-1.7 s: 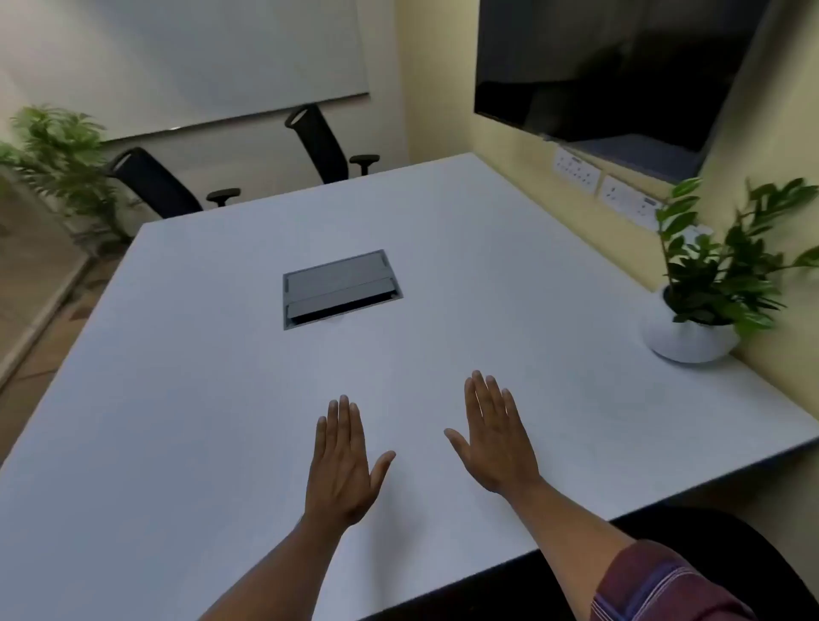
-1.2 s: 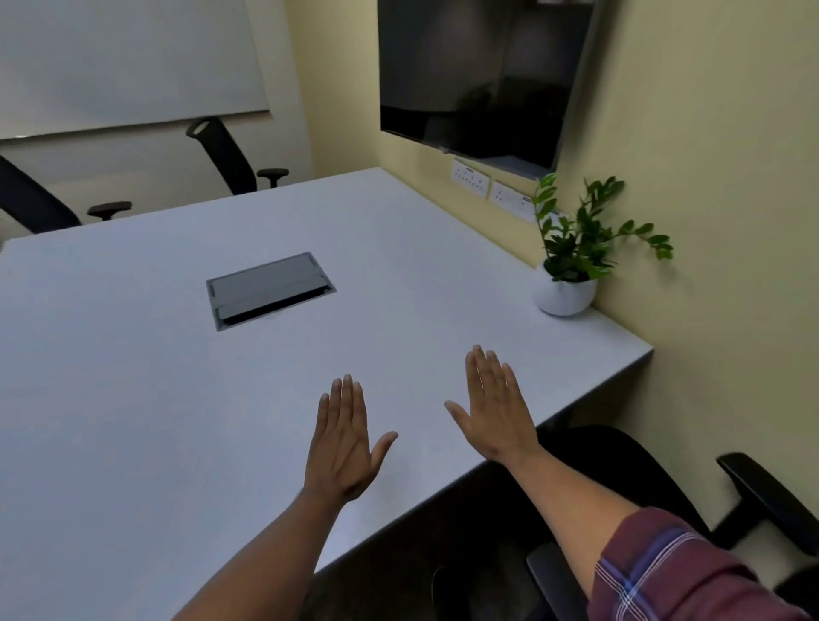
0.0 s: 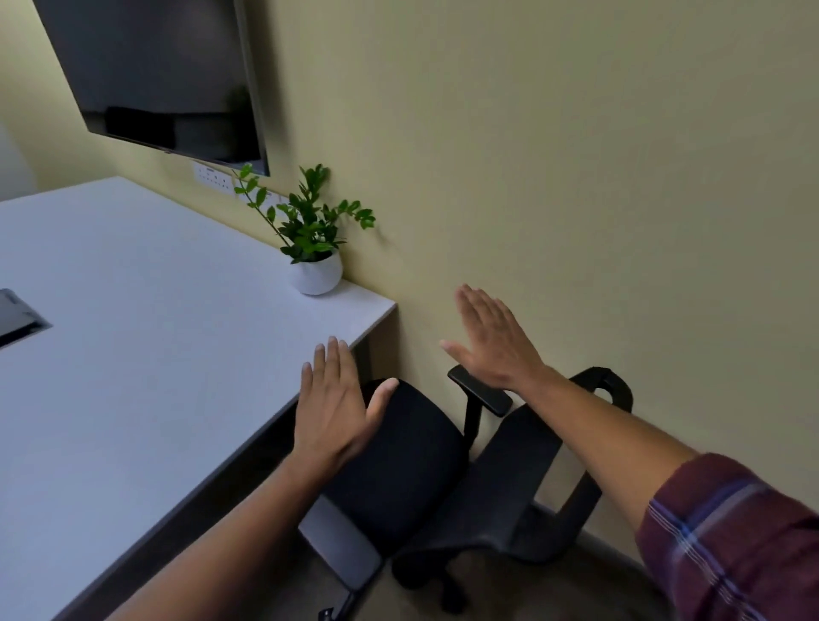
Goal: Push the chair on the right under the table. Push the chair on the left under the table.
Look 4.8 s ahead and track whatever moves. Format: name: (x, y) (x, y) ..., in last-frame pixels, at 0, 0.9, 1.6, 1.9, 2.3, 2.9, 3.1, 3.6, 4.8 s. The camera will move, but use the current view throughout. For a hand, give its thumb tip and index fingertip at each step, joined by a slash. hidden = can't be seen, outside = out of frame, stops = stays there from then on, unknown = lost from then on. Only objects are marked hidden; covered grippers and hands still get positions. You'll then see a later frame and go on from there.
black office chair: (454, 493) (501, 476) (432, 456) (383, 441) (339, 415) (312, 387) (312, 386) (313, 392) hidden
left hand: (389, 377)/(338, 342) (609, 515)/(516, 456) (493, 495)/(418, 454) (431, 474)/(365, 458) (367, 441)/(312, 445) (312, 398)/(268, 409) (310, 393)/(269, 401) (286, 378)/(256, 409) unknown
right hand: (445, 341)/(460, 291) (576, 435)/(559, 408) (483, 426)/(475, 408) (431, 411)/(427, 393) (373, 382)/(377, 372) (321, 352)/(327, 345) (320, 346)/(326, 343) (321, 347)/(317, 344) outside

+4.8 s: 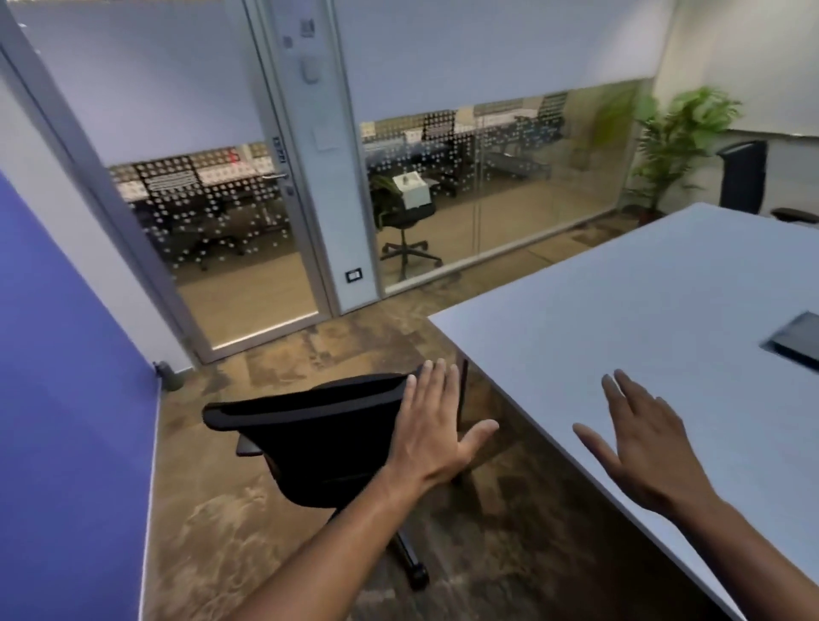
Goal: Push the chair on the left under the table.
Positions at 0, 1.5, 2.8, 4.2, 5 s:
black office chair: (339, 448) (338, 409) (505, 433) (549, 422) (521, 414)
left hand: (491, 419)/(450, 365) (303, 408)/(289, 410) (428, 423)/(424, 412) (505, 353)/(507, 363) (504, 347)/(500, 328)
right hand: (583, 423)/(605, 380) (356, 404)/(386, 401) (485, 485)/(520, 469) (541, 426)/(583, 438) (535, 405)/(575, 417)

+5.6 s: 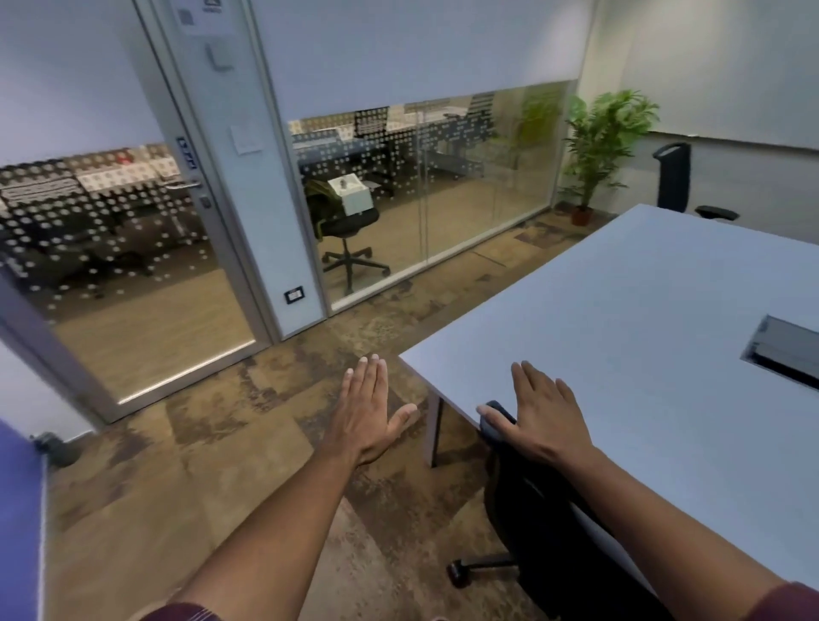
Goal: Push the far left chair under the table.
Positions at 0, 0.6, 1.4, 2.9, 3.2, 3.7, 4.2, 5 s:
left hand: (413, 404)/(379, 359) (338, 322)/(309, 298) (313, 255)/(300, 240) (484, 183)/(484, 173) (520, 173)/(522, 162) (571, 159)/(571, 150) (611, 147)/(614, 141) (669, 138)/(683, 136)
right hand: (483, 400)/(515, 362) (388, 312)/(409, 286) (356, 255)/(379, 240) (508, 184)/(529, 176) (539, 173)/(561, 168) (594, 160)/(614, 155) (633, 149)/(655, 146) (654, 148)/(679, 154)

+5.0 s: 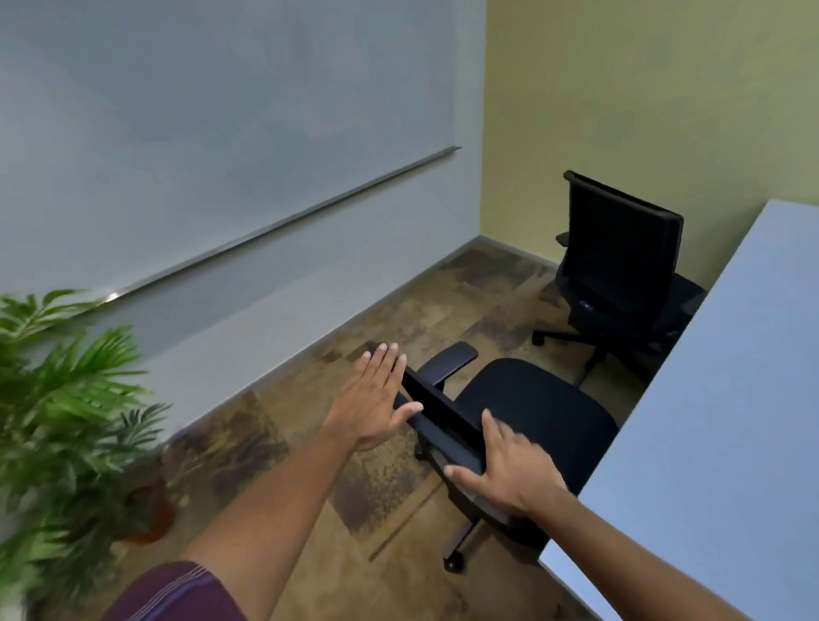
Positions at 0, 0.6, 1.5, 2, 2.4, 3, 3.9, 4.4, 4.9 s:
black office chair: (493, 429) (480, 423) (534, 393) (560, 374) (575, 373) (606, 371) (621, 366) (660, 347) (660, 347)
left hand: (420, 400)/(400, 354) (418, 374)/(425, 362) (490, 315)/(504, 315) (534, 295)/(549, 297) (567, 283)/(583, 287) (615, 266)/(633, 279) (643, 271)/(662, 282) (661, 235)/(696, 231) (633, 165)/(649, 159)
right hand: (447, 463)/(486, 406) (439, 438)/(486, 409) (474, 358)/(526, 374) (505, 323)/(564, 342) (531, 303)/(588, 324) (569, 281)/(612, 316) (598, 267)/(650, 297) (650, 226)/(706, 251) (642, 168)/(687, 171)

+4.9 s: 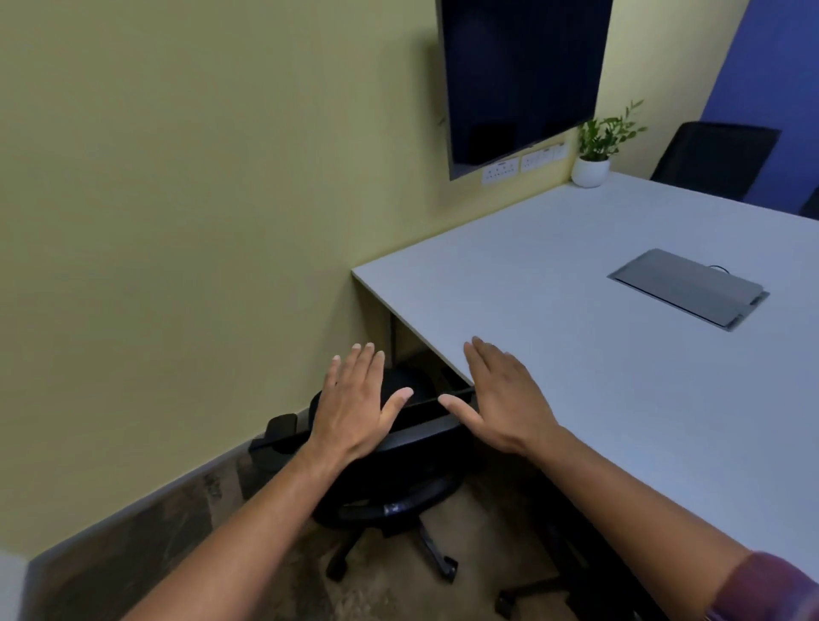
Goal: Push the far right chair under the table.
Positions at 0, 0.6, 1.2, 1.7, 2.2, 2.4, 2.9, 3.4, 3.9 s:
black office chair: (384, 448) (380, 447) (381, 451) (391, 434) (392, 406) (390, 391) (391, 368) (394, 351) (398, 351)
left hand: (407, 388)/(376, 352) (341, 419)/(316, 425) (339, 422)/(323, 415) (340, 385)/(331, 381) (347, 341)/(347, 340) (348, 318)/(354, 322) (360, 287)/(369, 295) (371, 269)/(379, 275) (375, 272)/(382, 278)
right hand: (444, 391)/(469, 346) (391, 416)/(424, 407) (390, 413)/(432, 425) (384, 391)/(424, 410) (374, 372)/(414, 368) (373, 353)/(415, 339) (378, 321)/(421, 313) (372, 298)/(416, 301) (369, 291)/(413, 297)

